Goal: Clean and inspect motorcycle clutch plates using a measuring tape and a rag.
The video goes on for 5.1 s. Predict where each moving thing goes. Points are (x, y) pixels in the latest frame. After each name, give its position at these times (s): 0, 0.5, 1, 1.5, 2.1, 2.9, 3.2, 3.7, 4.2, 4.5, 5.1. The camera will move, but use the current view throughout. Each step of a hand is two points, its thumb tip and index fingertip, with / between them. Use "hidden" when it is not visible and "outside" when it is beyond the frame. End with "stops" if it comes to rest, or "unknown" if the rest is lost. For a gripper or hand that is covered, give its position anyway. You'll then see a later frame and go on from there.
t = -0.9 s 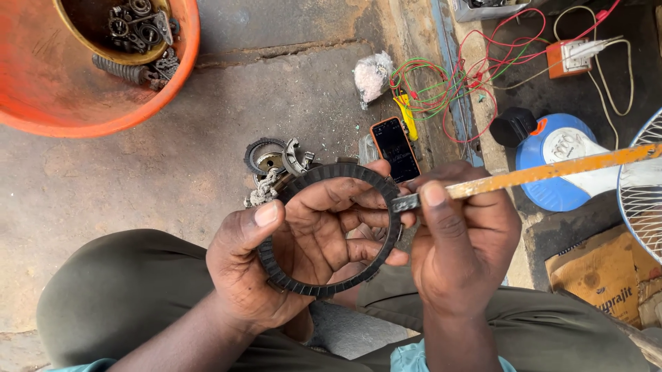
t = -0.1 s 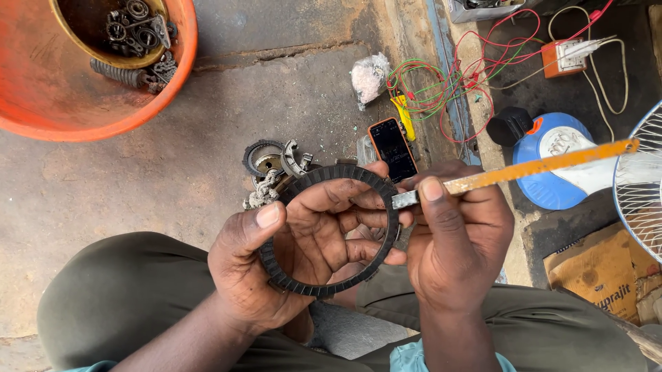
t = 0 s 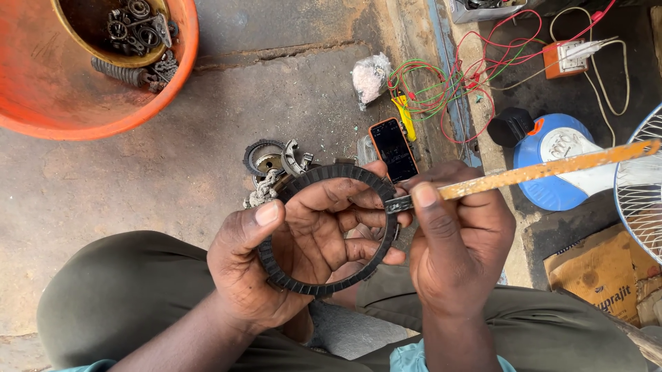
orange hacksaw blade: (522, 176) (527, 176) (522, 174) (520, 173) (518, 167) (526, 175) (539, 180) (542, 186) (539, 180) (536, 167) (526, 169)
right hand: (431, 191)/(427, 196) (434, 188)/(429, 196) (429, 190)/(424, 198) (430, 190)/(425, 196) (427, 190)/(424, 198) (435, 189)/(427, 192) (446, 188)/(440, 191) (447, 185)/(443, 186) (437, 191)/(440, 185) (439, 189)/(437, 185) (424, 189)/(423, 185)

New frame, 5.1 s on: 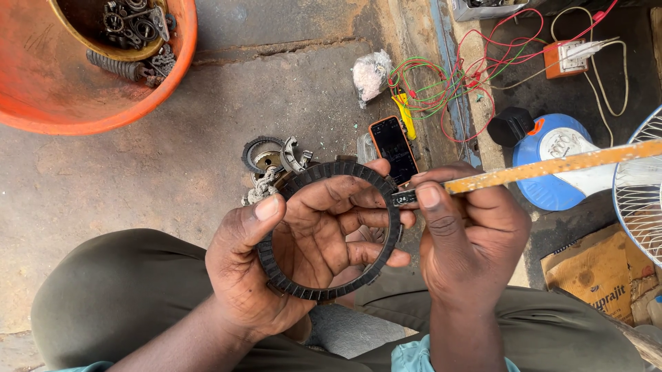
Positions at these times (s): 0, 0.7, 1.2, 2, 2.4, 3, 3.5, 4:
orange hacksaw blade: (533, 170) (534, 174) (526, 172) (524, 164) (529, 168) (531, 172) (540, 173) (544, 178)
left hand: (262, 194)/(382, 173) (267, 193)/(388, 175) (266, 196)/(384, 177) (269, 200)/(377, 190) (271, 201)/(378, 189) (268, 204)/(384, 183) stops

